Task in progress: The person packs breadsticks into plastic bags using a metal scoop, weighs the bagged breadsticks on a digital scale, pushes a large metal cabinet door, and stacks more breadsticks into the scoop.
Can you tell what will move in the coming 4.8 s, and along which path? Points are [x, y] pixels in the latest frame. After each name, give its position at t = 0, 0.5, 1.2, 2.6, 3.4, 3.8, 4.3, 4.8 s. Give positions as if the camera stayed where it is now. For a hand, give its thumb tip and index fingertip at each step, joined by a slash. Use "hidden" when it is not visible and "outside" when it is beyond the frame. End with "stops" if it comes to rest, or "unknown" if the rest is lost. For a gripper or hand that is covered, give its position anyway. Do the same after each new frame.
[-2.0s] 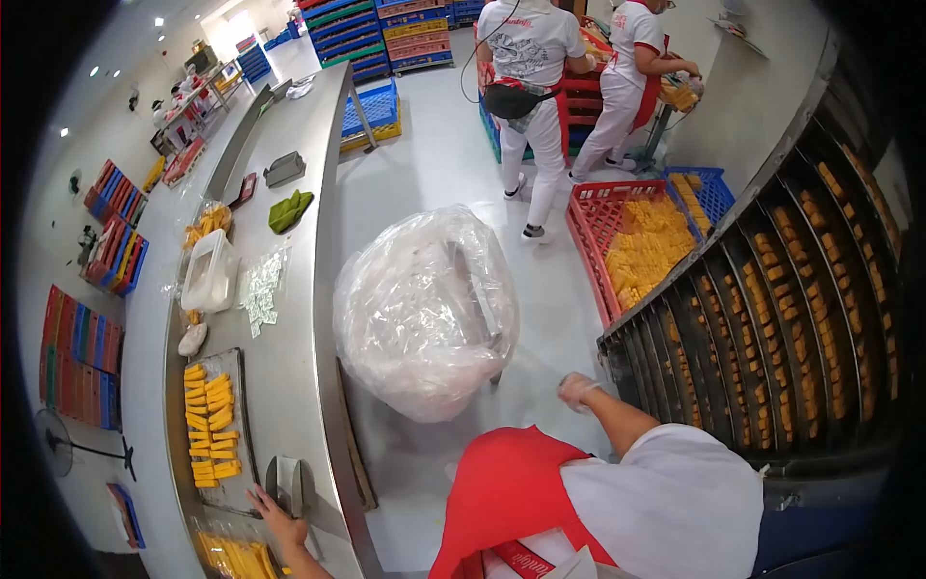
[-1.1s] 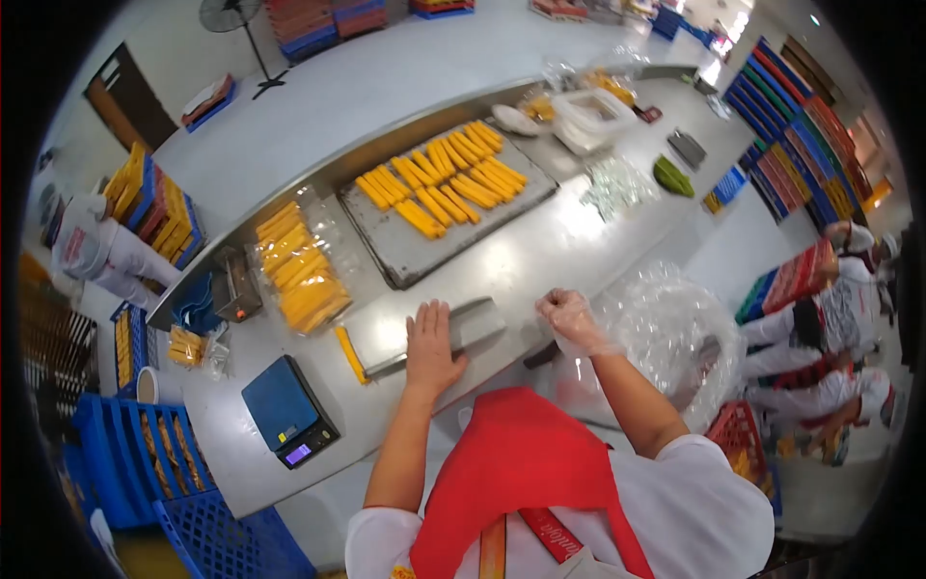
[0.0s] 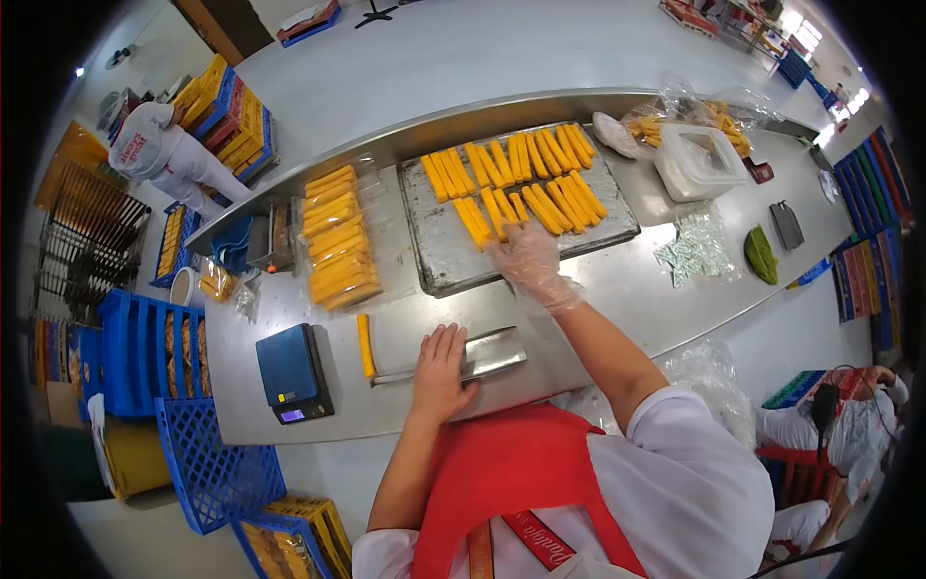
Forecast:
bunch of three breadsticks: [475, 223] [477, 232] [514, 354] [479, 360] [479, 360] [479, 360] hidden hidden
bunch of breadsticks: hidden [538, 213] [538, 213] [512, 207] [509, 222] [514, 343] [490, 348] [497, 350]
right hand: [492, 249]/[506, 226] [499, 254]/[507, 237] [541, 332]/[543, 350] [520, 235]/[540, 216] [531, 241]/[535, 227] [545, 356]/[523, 330] [505, 358]/[505, 301] [572, 228]/[590, 211]

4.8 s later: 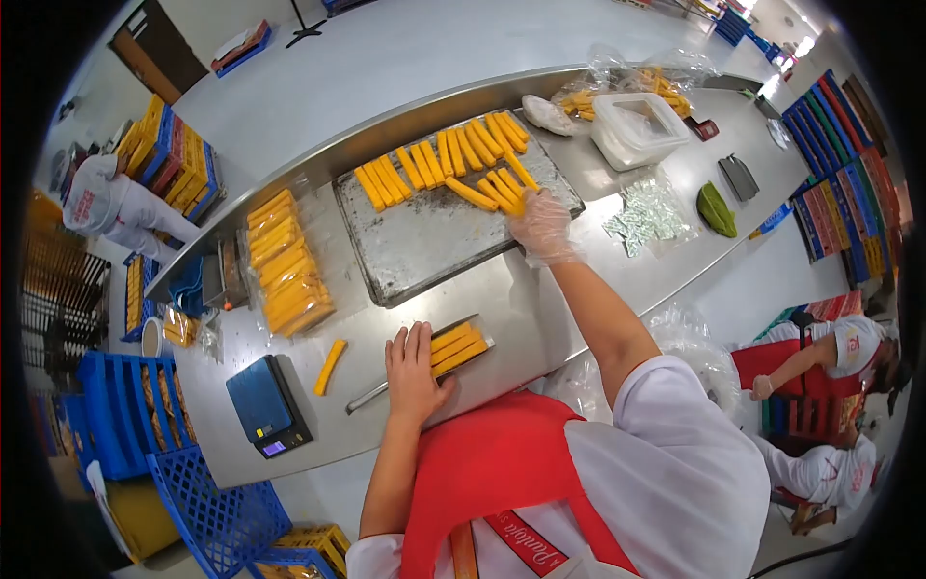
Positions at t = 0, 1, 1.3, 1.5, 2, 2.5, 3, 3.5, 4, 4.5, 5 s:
pair of breadsticks: hidden hidden hidden hidden hidden [477, 204] [457, 201] [460, 211] [463, 238] [463, 336] [465, 336]
right hand: [513, 215]/[529, 195] [782, 493]/[791, 493] [819, 450]/[842, 445] [749, 379]/[756, 367] [524, 247]/[528, 237] [499, 226]/[501, 224] [476, 210]/[474, 198] [475, 233]/[486, 215] [482, 261]/[491, 243] [476, 341]/[467, 307] [519, 215]/[525, 207]

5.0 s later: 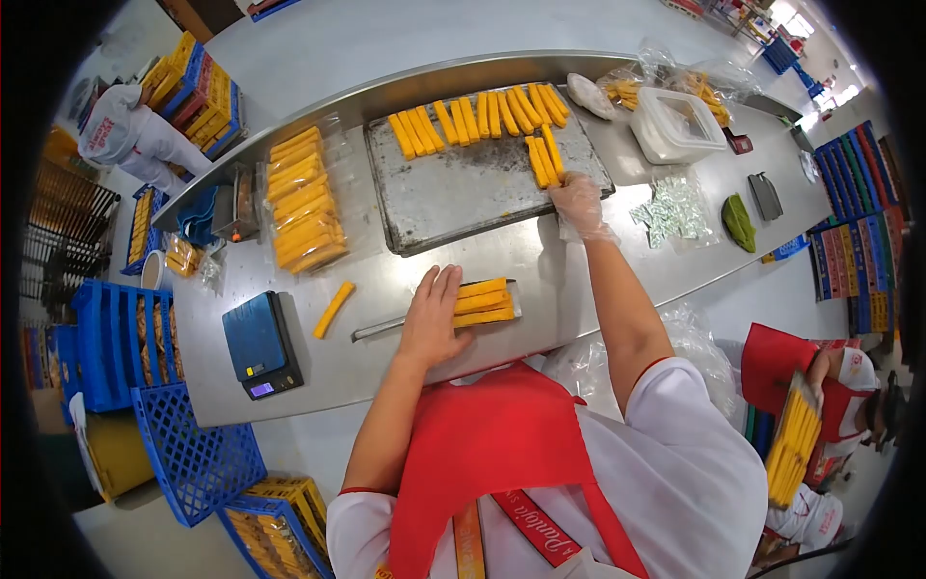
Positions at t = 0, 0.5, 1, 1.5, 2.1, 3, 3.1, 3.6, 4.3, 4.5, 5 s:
single breadstick: [333, 308] [333, 308] [333, 308] [333, 308] [334, 309] [452, 197] stops
single breadstick: [537, 162] [528, 167] [485, 184] [489, 307] [480, 309] hidden hidden hidden hidden hidden hidden
left hand: [466, 336]/[457, 269] [468, 333]/[456, 268] [467, 330]/[452, 267] [473, 327]/[457, 261] [325, 335]/[298, 306] [474, 250]/[476, 226] [503, 268]/[502, 260] [636, 424]/[651, 416] [623, 416]/[630, 413] [637, 413]/[653, 409] [642, 406]/[644, 390]
right hand: [550, 185]/[557, 179] [525, 195]/[532, 197] [511, 190]/[509, 178] [515, 310]/[514, 292] [561, 274]/[561, 276] [653, 265]/[651, 271] [653, 300]/[646, 310] [639, 483]/[640, 469] [645, 514]/[645, 502] [699, 539]/[713, 522] [728, 514]/[735, 505]

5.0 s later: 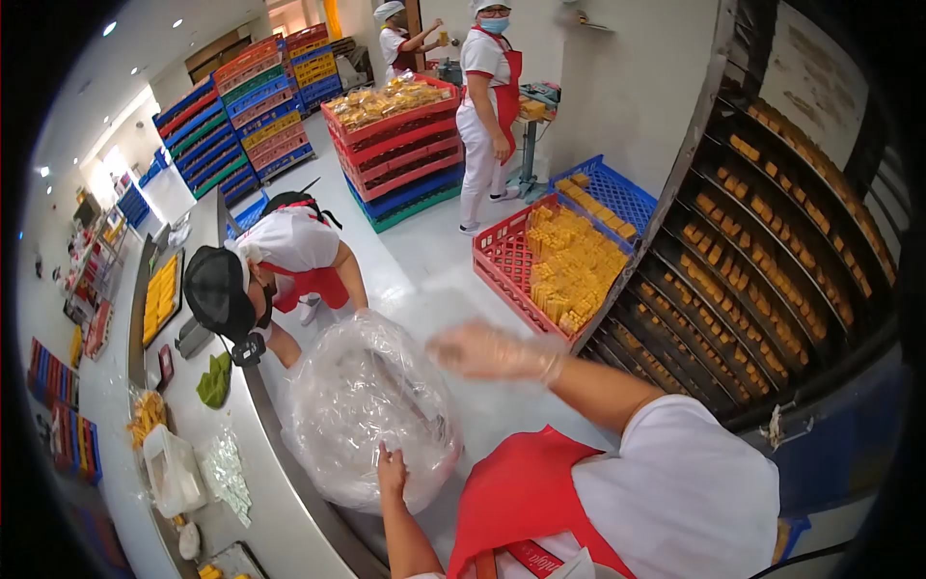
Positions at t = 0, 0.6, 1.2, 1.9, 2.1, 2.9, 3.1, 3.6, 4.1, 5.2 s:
clear plastic bag: hidden [392, 418] [363, 397] [355, 388] [358, 380] [439, 321] [449, 324] [445, 416] [442, 515] outside
small desiccant sachet: hidden [465, 384] [439, 374] [410, 362] [409, 361] [495, 330] [508, 307] hidden hidden outside
left hand: [401, 451]/[390, 445] [381, 419]/[375, 414] [313, 421]/[324, 415] [288, 392]/[290, 381] [290, 378]/[291, 375] [407, 327]/[400, 291] [426, 330]/[416, 297] [514, 372]/[504, 345] [436, 558]/[409, 535] outside
right hand: [439, 356]/[428, 343] [443, 401]/[432, 371] [328, 379]/[324, 369] [341, 333]/[344, 343] [346, 331]/[349, 340] [471, 299]/[473, 315] [489, 280]/[488, 289] [479, 397]/[471, 395] [372, 514]/[380, 517] outside

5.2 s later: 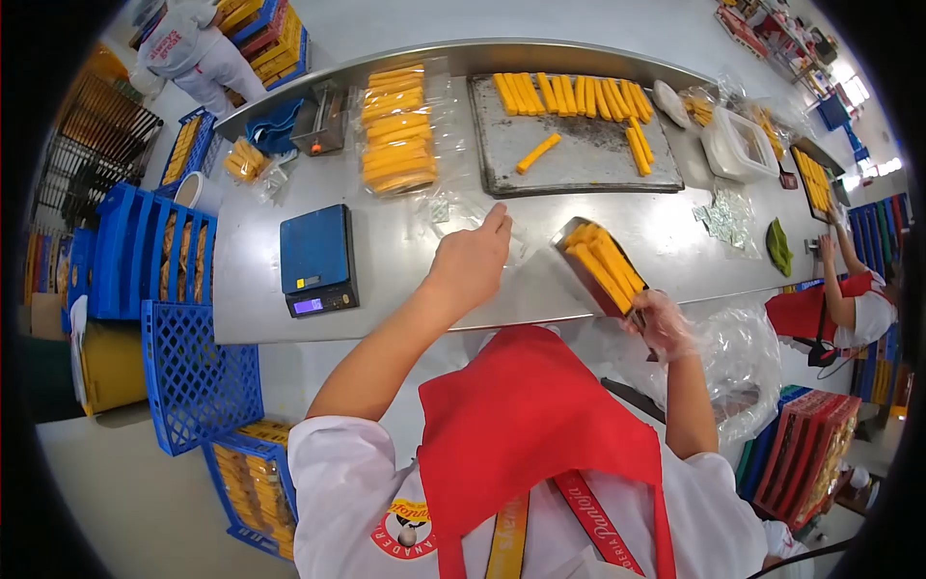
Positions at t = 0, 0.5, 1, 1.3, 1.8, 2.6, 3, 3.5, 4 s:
metal scoop: [600, 268] [608, 262] [577, 238] [582, 240] [616, 242] stops
clear plastic bag: [466, 224] [515, 225] [558, 233] [546, 242] [516, 255] [308, 233] [310, 241] stops
small desiccant sachet: [440, 211] [490, 222] hidden hidden hidden hidden [288, 285] stops
left hand: [485, 261]/[500, 223] [579, 266]/[584, 227] [564, 260]/[585, 200] [587, 264]/[597, 222] [511, 270]/[520, 227] [331, 238]/[272, 199] [289, 406]/[255, 413] [410, 444]/[389, 458] [299, 379]/[262, 391]
right hand: [636, 294]/[625, 300] [641, 276]/[638, 290] [661, 265]/[654, 247] [633, 236]/[634, 239] [662, 235]/[665, 241] [569, 156]/[557, 130] [555, 150]/[549, 139] [559, 153]/[559, 138] [564, 155]/[564, 144]

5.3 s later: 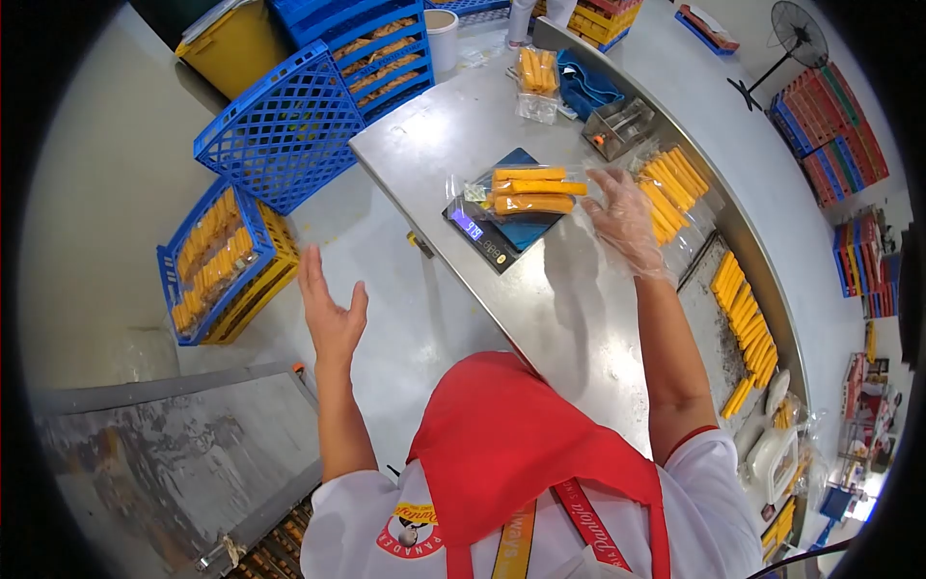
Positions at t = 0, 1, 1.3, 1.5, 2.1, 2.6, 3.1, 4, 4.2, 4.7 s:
single breadstick: [550, 187] [541, 185] [637, 200] [700, 248] [679, 360] [652, 406] [657, 410] [645, 405] [660, 402] [621, 399]
clear plastic bag: [528, 193] [529, 192] [531, 195] [549, 238] [577, 363] [583, 393] [589, 393] [597, 397] [595, 400] [601, 392]
left hand: [351, 283]/[309, 246] [506, 213]/[527, 130] [520, 212]/[530, 165] [544, 249]/[558, 213] [606, 356]/[618, 356] [626, 393]/[627, 391] [631, 397]/[633, 389] [628, 410]/[637, 387] [625, 414]/[637, 387] [612, 416]/[633, 370]
right hand: [588, 200]/[592, 173] [580, 190]/[572, 175] [658, 220]/[660, 208] [715, 268]/[715, 256] [699, 371]/[697, 363] [678, 412]/[674, 399] [681, 413]/[682, 413] [677, 402]/[674, 404] [685, 398]/[682, 400] [698, 392]/[679, 391]

